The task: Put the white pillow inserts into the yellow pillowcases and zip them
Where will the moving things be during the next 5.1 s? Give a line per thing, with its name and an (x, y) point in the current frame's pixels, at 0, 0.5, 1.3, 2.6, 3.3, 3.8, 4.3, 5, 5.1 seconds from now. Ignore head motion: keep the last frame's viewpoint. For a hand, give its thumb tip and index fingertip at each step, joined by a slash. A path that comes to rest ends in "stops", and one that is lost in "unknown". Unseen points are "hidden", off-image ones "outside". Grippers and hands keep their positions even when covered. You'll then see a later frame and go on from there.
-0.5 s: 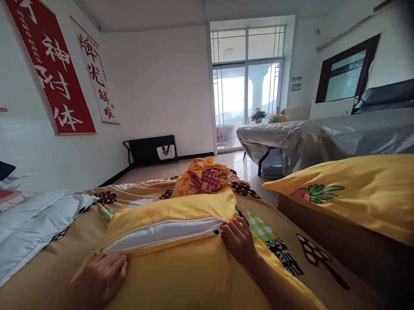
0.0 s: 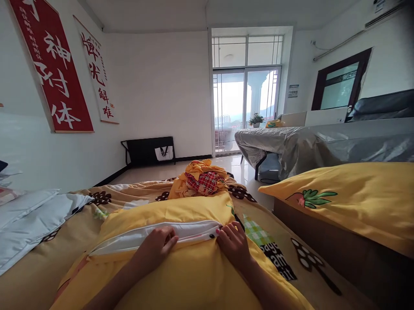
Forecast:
left hand: (177, 236)/(174, 245) (188, 231)/(185, 238) (188, 236)/(182, 245) (216, 225)/(218, 227) (218, 225)/(216, 227) unknown
right hand: (219, 230)/(218, 237) (220, 229)/(222, 240) (220, 229)/(218, 234) (223, 231)/(221, 239) (223, 230)/(221, 237) (224, 224)/(223, 231) (221, 226)/(221, 229) (225, 224)/(225, 227) (225, 225)/(225, 227)

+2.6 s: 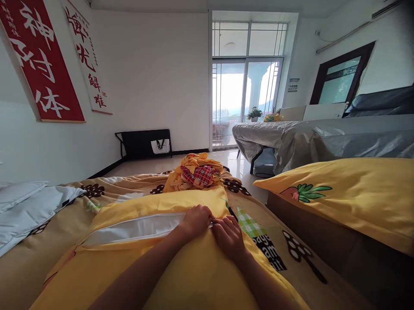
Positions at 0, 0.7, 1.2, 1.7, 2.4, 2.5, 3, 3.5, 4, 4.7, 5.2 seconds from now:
yellow pillowcase with white insert: (168, 255) (168, 254) (167, 255) (168, 256) (168, 256) (169, 256) (166, 259) (165, 245) (158, 248) (158, 255) (158, 256)
right hand: (216, 224)/(214, 232) (216, 224)/(214, 231) (217, 217)/(216, 224) (215, 220)/(215, 223) (219, 218)/(219, 220) (218, 218)/(219, 220) (215, 208)/(211, 213) (196, 215)/(194, 219) (185, 215)/(181, 215) (177, 219)/(172, 218) (169, 225)/(168, 228)

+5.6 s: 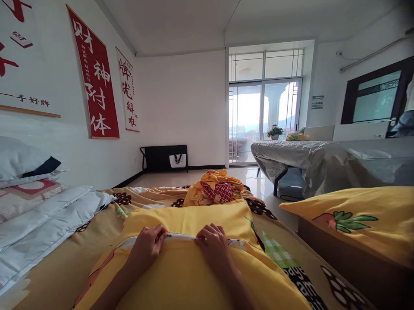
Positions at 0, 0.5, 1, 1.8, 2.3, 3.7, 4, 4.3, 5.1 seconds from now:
yellow pillowcase with white insert: (189, 262) (182, 261) (180, 260) (178, 261) (179, 262) (183, 265) (179, 262) (179, 263) (173, 268)
left hand: (166, 232)/(164, 241) (149, 237)/(147, 247) (150, 238)/(151, 246) (130, 240)/(131, 245) (120, 242)/(121, 247) (105, 250)/(105, 256) (107, 244)/(111, 239) (115, 251)/(120, 249) (113, 247)/(111, 253)
right hand: (196, 238)/(197, 242) (201, 236)/(198, 241) (155, 238)/(153, 244) (156, 239)/(155, 246) (156, 239)/(155, 246) (156, 241)/(153, 250) (155, 241)/(154, 246) (158, 247)/(152, 247) (170, 234)/(176, 240)

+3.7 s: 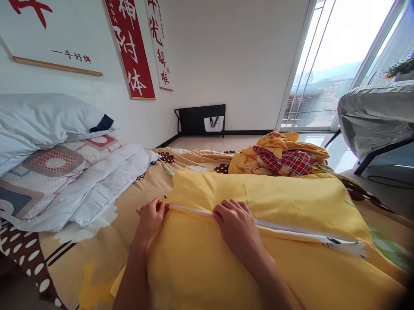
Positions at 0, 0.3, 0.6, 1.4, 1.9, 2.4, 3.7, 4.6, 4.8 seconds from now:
yellow pillowcase with white insert: (256, 245) (252, 242) (251, 243) (242, 244) (239, 241) (242, 246) (244, 257) (250, 262) (245, 247)
left hand: (163, 204)/(164, 210) (164, 200)/(167, 196) (172, 208)/(177, 207) (170, 203)/(169, 208) (171, 203)/(168, 197) (173, 201)/(173, 206) (228, 211)/(222, 196) (195, 209)/(193, 196) unknown
right hand: (217, 210)/(215, 219) (217, 210)/(215, 215) (221, 217)/(213, 215) (233, 206)/(241, 214) (333, 229)/(339, 233) (368, 250)/(360, 255) (276, 222)/(277, 206) (376, 273)/(376, 253) (391, 284)/(396, 263)

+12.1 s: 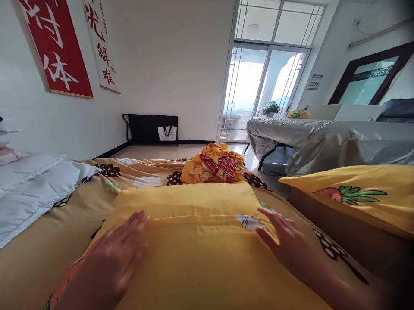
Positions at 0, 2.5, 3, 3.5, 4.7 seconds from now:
yellow pillowcase with white insert: (194, 250) (190, 225) (191, 224) (193, 229) (173, 197)
right hand: (261, 226)/(259, 211) (250, 180)/(251, 182) (258, 177)/(260, 181) (258, 181)/(256, 185) (377, 70)/(382, 84)

